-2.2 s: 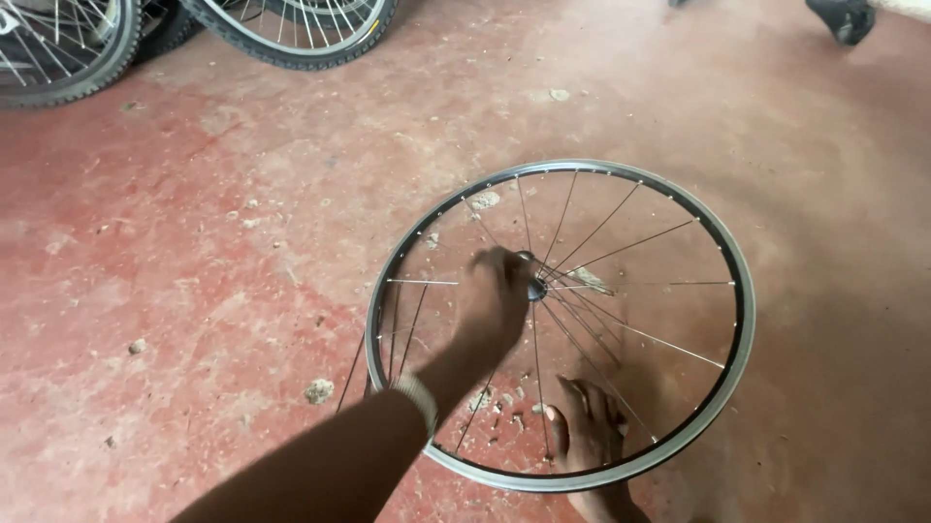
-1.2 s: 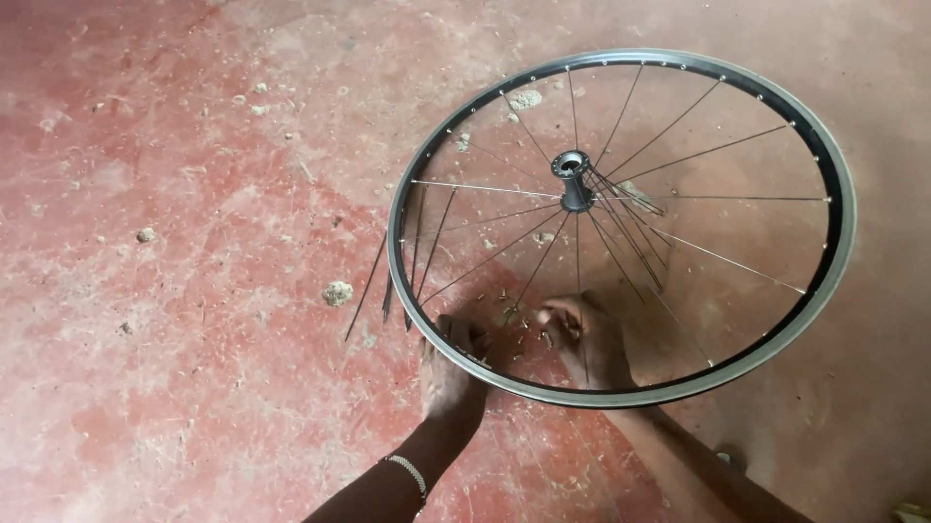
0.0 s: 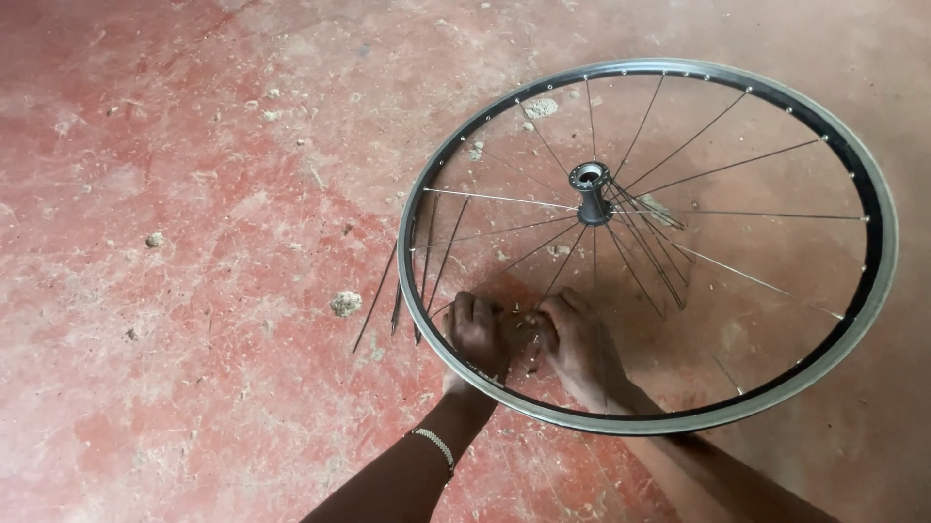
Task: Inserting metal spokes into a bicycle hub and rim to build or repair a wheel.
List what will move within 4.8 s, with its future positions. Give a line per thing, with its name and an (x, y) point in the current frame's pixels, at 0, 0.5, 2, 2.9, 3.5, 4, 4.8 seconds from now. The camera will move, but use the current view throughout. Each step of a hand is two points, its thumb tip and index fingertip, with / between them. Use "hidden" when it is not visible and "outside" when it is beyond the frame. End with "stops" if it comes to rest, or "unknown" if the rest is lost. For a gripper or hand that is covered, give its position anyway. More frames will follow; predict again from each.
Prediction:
handful of small metal spoke nipples: (524, 331) (531, 328) (548, 317) (512, 320) (521, 321) (511, 324) (534, 327)
left hand: (506, 313)/(494, 315) (497, 305)/(491, 303) (516, 316)/(508, 306) (470, 296)/(492, 290) (490, 298)/(499, 293) (506, 308)/(501, 295) (511, 317)/(516, 297)
right hand: (535, 318)/(538, 320) (566, 307)/(559, 305) (581, 300)/(561, 285) (530, 303)/(527, 298) (551, 306)/(551, 296) (566, 285)/(561, 293) (550, 290)/(523, 319)

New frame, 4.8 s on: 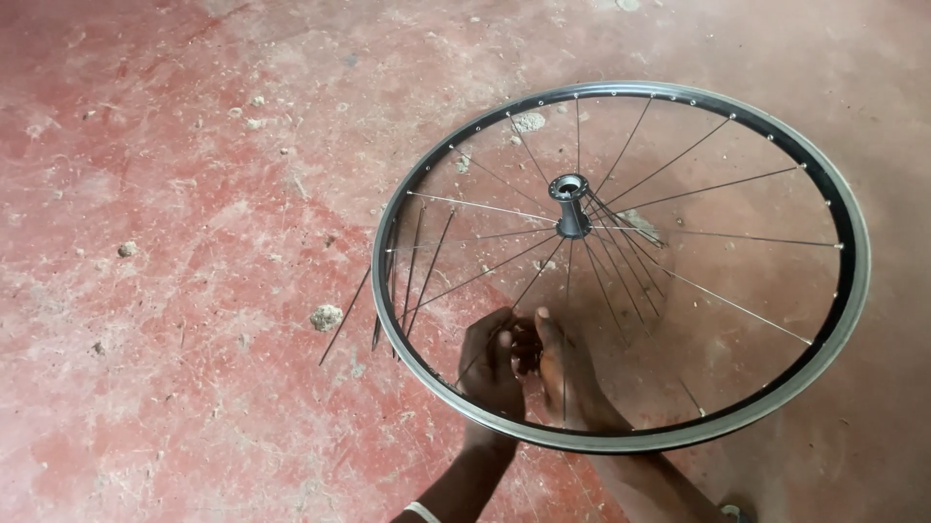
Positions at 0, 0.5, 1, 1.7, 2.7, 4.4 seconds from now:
partly spoked bicycle wheel: (608, 254) (597, 249) (585, 241) (605, 231) (831, 347) (577, 295)
left hand: (500, 337)/(506, 316) (557, 368)/(549, 314) unknown
right hand: (540, 309)/(512, 338) (567, 328)/(538, 313) (763, 292)/(723, 293) outside outside/(820, 286) (840, 233)/(762, 275)

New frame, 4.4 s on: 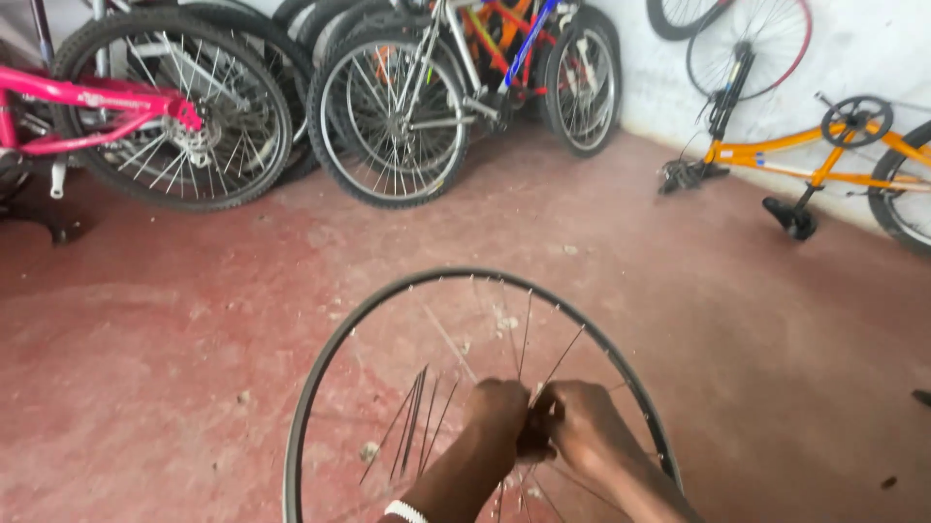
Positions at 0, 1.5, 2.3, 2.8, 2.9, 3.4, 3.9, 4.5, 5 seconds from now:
partly spoked bicycle wheel: (495, 443) (523, 454) (557, 438) (564, 430) (562, 433) (562, 411) (550, 404) (554, 405) (544, 396)
left hand: (517, 410)/(522, 402) (545, 428)/(553, 424) (579, 462)/(574, 456) (557, 448)/(560, 452) (554, 445)/(561, 447) (553, 372)/(569, 367) (508, 291)/(549, 360) (489, 272)/(528, 295) (495, 273)/(528, 287)
right hand: (551, 426)/(537, 437) (544, 365)/(535, 393) (599, 309)/(592, 326) (622, 294)/(616, 274) (596, 299)/(593, 275) (546, 297)/(549, 271) (540, 297)/(534, 272) (538, 300)/(538, 282) (560, 358)/(551, 339)

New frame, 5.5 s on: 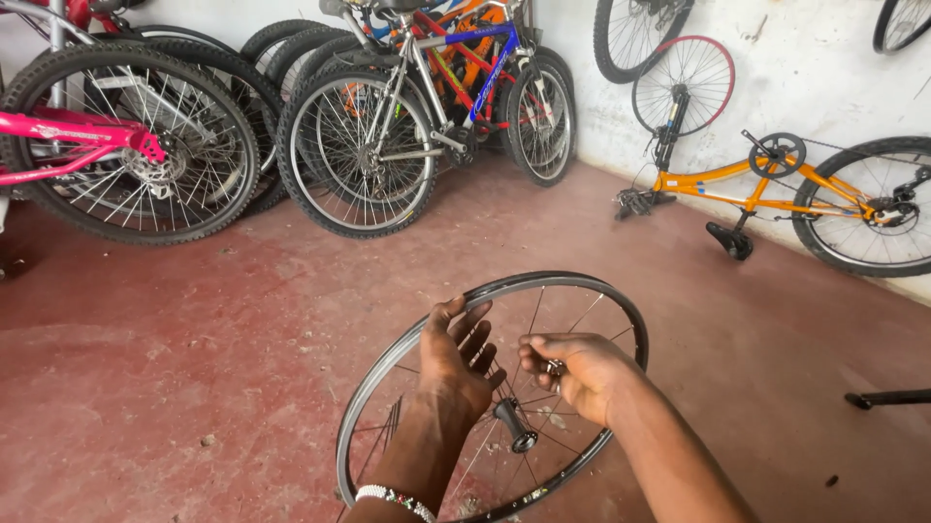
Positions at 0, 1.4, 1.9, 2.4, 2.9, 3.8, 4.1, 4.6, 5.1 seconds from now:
left hand: (462, 299)/(488, 302) (500, 305)/(520, 311) (508, 304)/(526, 311) (514, 307)/(523, 314) (514, 310)/(521, 316) (520, 309)/(521, 314) (520, 309)/(523, 314) (521, 310)/(527, 314) (501, 300)/(535, 317)
right hand: (533, 337)/(528, 340) (555, 275)/(551, 271) (542, 289)/(564, 287) (549, 301)/(568, 294) (555, 299)/(573, 296) (558, 300)/(571, 294) (563, 304)/(575, 295) (561, 300)/(575, 297) (558, 288)/(562, 284)

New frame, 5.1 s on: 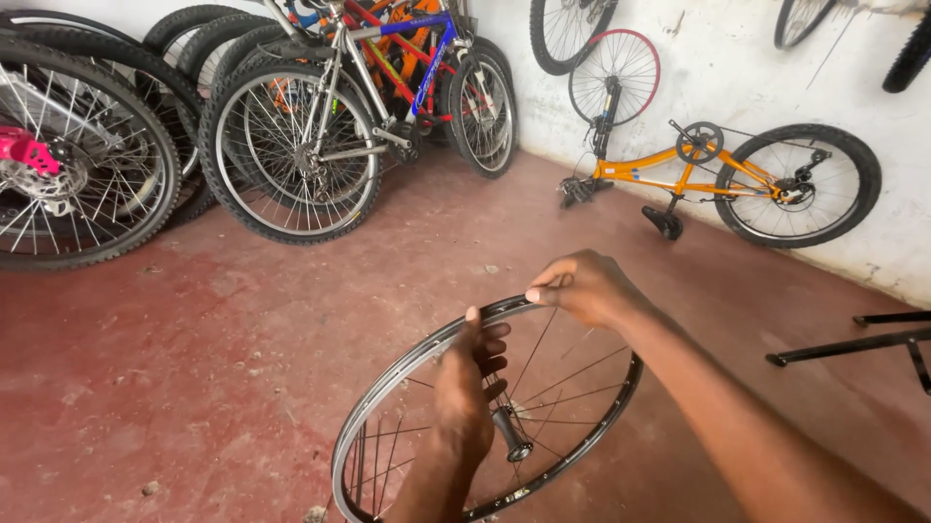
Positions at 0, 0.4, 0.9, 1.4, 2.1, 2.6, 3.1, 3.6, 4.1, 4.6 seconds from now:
partly spoked bicycle wheel: (492, 414) (496, 419) (506, 429) (512, 427) (511, 427) (511, 427) (517, 428) (522, 432) (523, 430) (522, 417)
left hand: (474, 316)/(508, 330) (502, 336)/(517, 327) (512, 341)/(523, 334) (509, 352)/(524, 339) (510, 348)/(517, 336) (519, 347)/(515, 338) (522, 345)/(521, 339) (523, 340)/(514, 340) (520, 340)/(518, 334) (517, 331)/(507, 332)
right hand: (527, 296)/(529, 291) (516, 308)/(519, 305) (532, 332)/(519, 325) (528, 336)/(518, 328) (522, 337)/(517, 325) (526, 337)/(517, 327) (546, 329)/(519, 333) (554, 318)/(530, 333) (564, 306)/(537, 308) (566, 293)/(543, 285)

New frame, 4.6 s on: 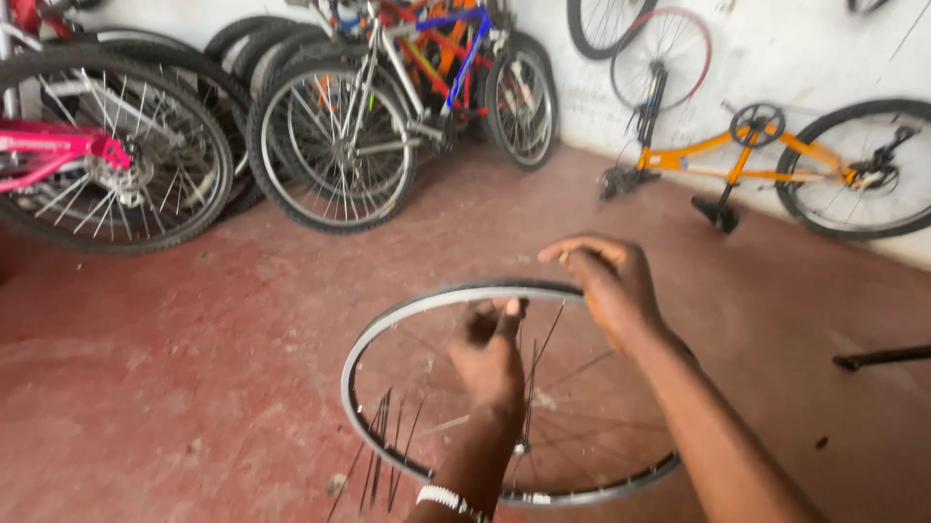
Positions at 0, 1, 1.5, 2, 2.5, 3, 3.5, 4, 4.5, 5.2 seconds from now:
left hand: (518, 307)/(508, 308) (519, 304)/(508, 307) (509, 302)/(529, 298) (514, 300)/(508, 302) (508, 301)/(512, 296) (518, 304)/(523, 303) (515, 301)/(506, 299) (505, 301)/(512, 302) (528, 304)/(518, 302) (512, 307)/(524, 312)
right hand: (564, 262)/(540, 254) (560, 262)/(540, 252) (562, 262)/(542, 251) (559, 262)/(538, 250) (564, 259)/(544, 248) (565, 259)/(545, 248) (563, 257)/(543, 247) (563, 260)/(542, 248) (580, 259)/(560, 248) (576, 259)/(554, 247)

